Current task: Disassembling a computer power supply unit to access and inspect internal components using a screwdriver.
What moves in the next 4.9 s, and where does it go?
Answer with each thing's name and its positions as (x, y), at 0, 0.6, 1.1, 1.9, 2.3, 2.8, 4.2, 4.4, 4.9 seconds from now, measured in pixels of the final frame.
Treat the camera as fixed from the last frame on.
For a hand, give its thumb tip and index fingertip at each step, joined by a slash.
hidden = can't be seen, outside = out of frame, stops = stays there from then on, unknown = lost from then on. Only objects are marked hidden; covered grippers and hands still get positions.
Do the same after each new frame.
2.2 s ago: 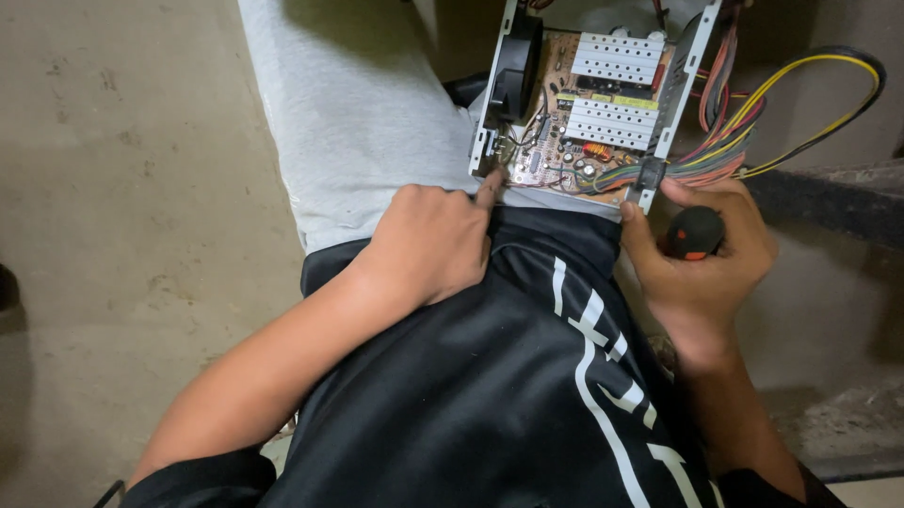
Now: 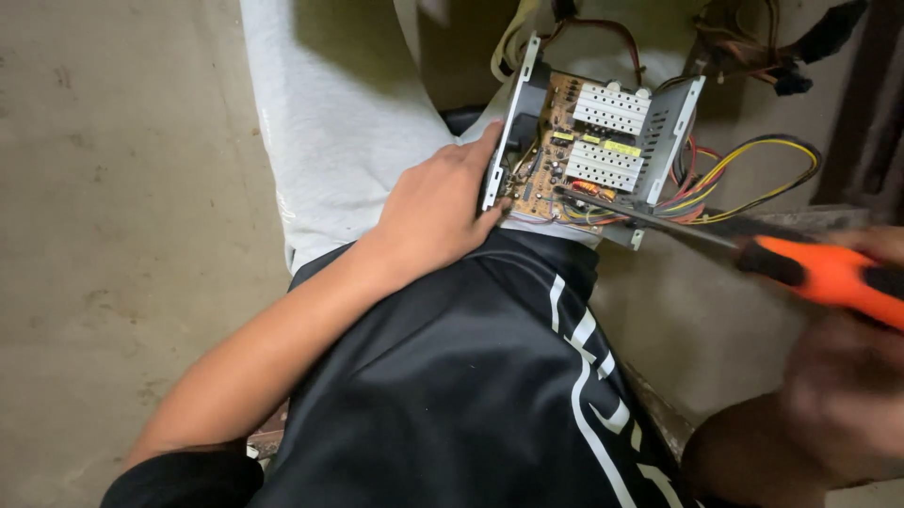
open power supply unit with wires: (588, 148) (593, 130) (594, 131) (592, 130) (589, 125) (594, 134) stops
orange and black screwdriver: (784, 264) (662, 207) (627, 222) (586, 223) (575, 198) (612, 193) (611, 185) (623, 191) (607, 191)
left hand: (497, 204)/(491, 116) (498, 187)/(496, 98) (491, 191)/(494, 97) (492, 192)/(494, 96) (495, 185)/(493, 95) (487, 177)/(507, 93) (498, 181)/(480, 137) (503, 193)/(459, 174) (495, 197)/(502, 123)
right hand: (870, 295)/(845, 251) (690, 246)/(817, 179) (653, 257)/(740, 224) (613, 322)/(647, 208) (618, 252)/(666, 212) (614, 250)/(733, 173) (651, 237)/(724, 168) (610, 244)/(704, 198) (620, 244)/(708, 203)

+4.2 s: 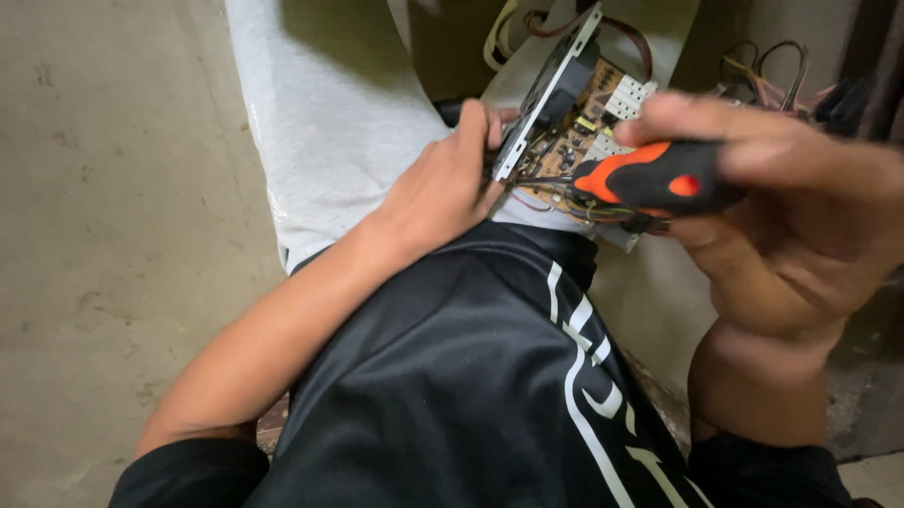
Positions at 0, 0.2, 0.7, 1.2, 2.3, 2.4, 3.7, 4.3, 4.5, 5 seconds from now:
orange and black screwdriver: (631, 179) (642, 185) (626, 185) (623, 170) (660, 158) (660, 163) (697, 151) (706, 147) (710, 145) (695, 153)
left hand: (504, 176)/(488, 131) (508, 187)/(467, 168) (499, 191)/(508, 117) (494, 190)/(504, 114) (510, 180)/(474, 173) (513, 180)/(475, 172) (504, 191)/(492, 193) (512, 189)/(482, 197) (504, 189)/(487, 194) (507, 184)/(486, 185)
right hand: (670, 230)/(746, 162) (629, 237)/(723, 192) (637, 238)/(728, 196) (642, 213)/(735, 152) (683, 203)/(778, 126) (660, 238)/(765, 131) (733, 178)/(851, 114) (777, 182)/(859, 104) (784, 180)/(863, 104) (753, 184)/(843, 120)

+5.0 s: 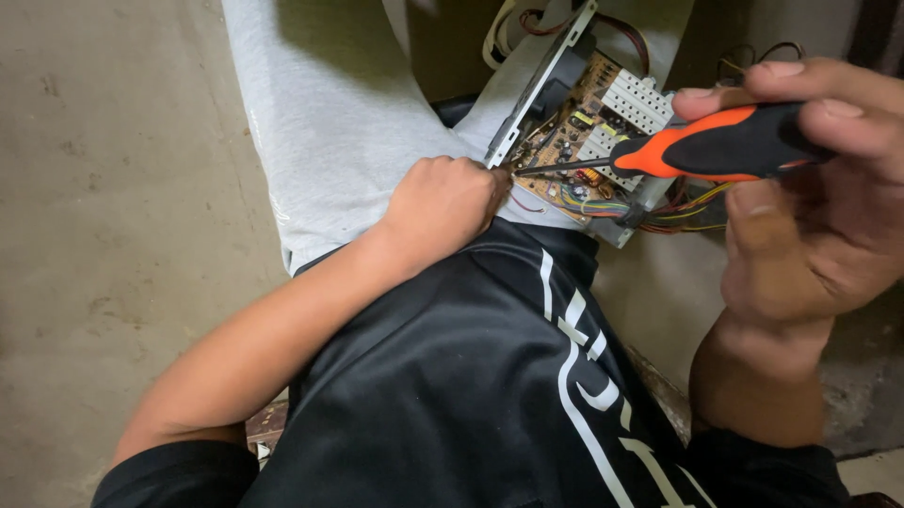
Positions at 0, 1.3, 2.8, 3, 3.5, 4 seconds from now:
orange and black screwdriver: (679, 151) (638, 153) (647, 140) (652, 132) (674, 127) (705, 128)
right hand: (740, 181)/(823, 115) (665, 187)/(745, 154) (658, 169)/(765, 107) (655, 175)/(768, 78) (709, 150)/(821, 79) (748, 153)/(886, 68)

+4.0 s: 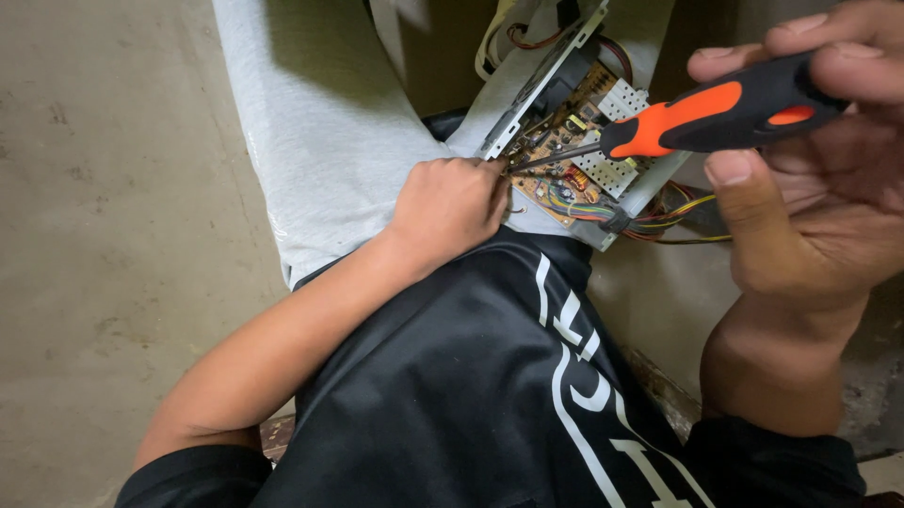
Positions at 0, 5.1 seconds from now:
open power supply unit with wires: (586, 124) (573, 143)
right hand: (720, 145)/(834, 58) outside

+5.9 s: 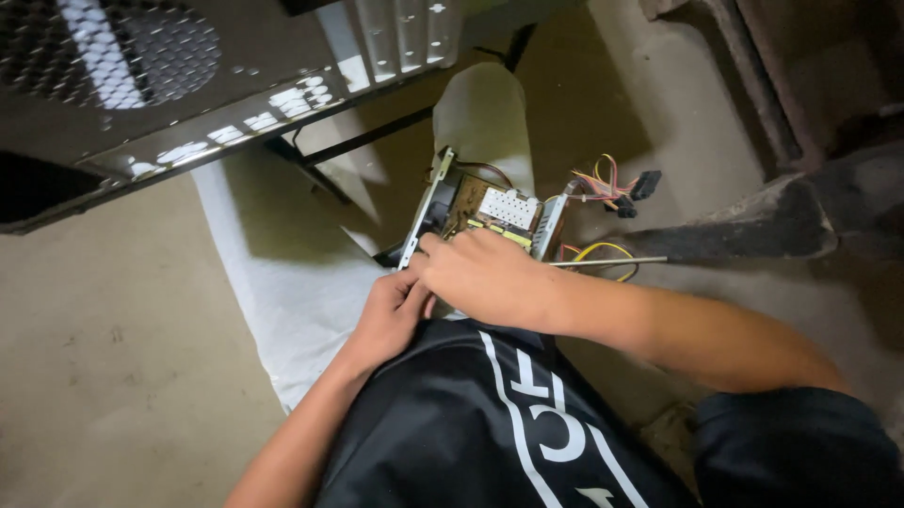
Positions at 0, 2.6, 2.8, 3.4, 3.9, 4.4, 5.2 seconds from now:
orange and black screwdriver: (565, 264) hidden (697, 293) (549, 294) (548, 295) (544, 298) (544, 307)
left hand: (430, 277)/(430, 318) (446, 279)/(443, 268) (446, 285)/(440, 267) (444, 285)/(437, 274) (443, 283)/(429, 279) stops

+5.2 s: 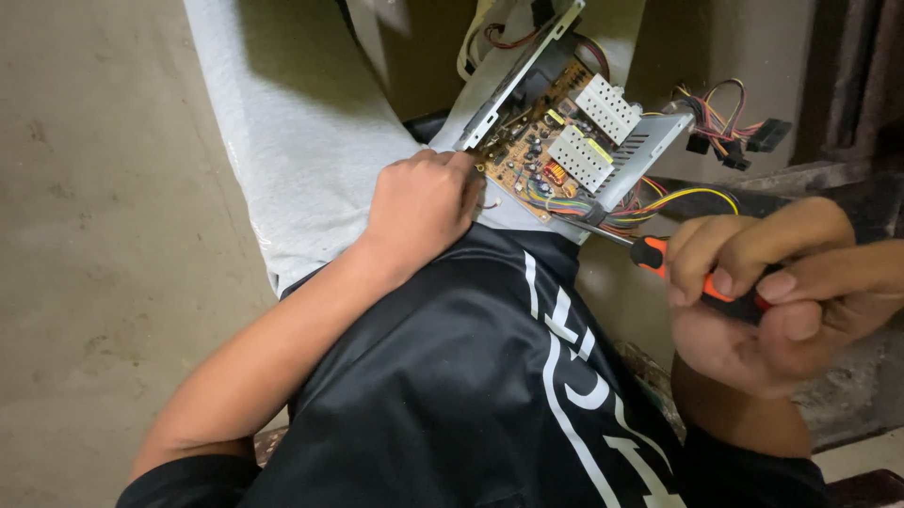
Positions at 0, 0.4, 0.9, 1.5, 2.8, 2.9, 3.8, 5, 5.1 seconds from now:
orange and black screwdriver: (678, 262) (672, 262) (674, 263) (669, 258) (636, 308) (636, 295) (677, 242) (685, 234) (682, 233)
left hand: (471, 178)/(455, 177) (472, 181)/(461, 159) (470, 181)/(460, 163) (472, 181)/(458, 168) (477, 172)/(457, 167) (477, 172)/(457, 165) (520, 206)/(513, 197) (640, 272)/(668, 207) (633, 269)/(687, 209)
right hand: (807, 315)/(804, 285) (787, 307)/(788, 279) (777, 303)/(780, 276) (767, 288)/(759, 271) (629, 389)/(651, 319) (650, 375)/(687, 292) (752, 297)/(803, 278) (732, 282)/(822, 233) (750, 276)/(814, 242)

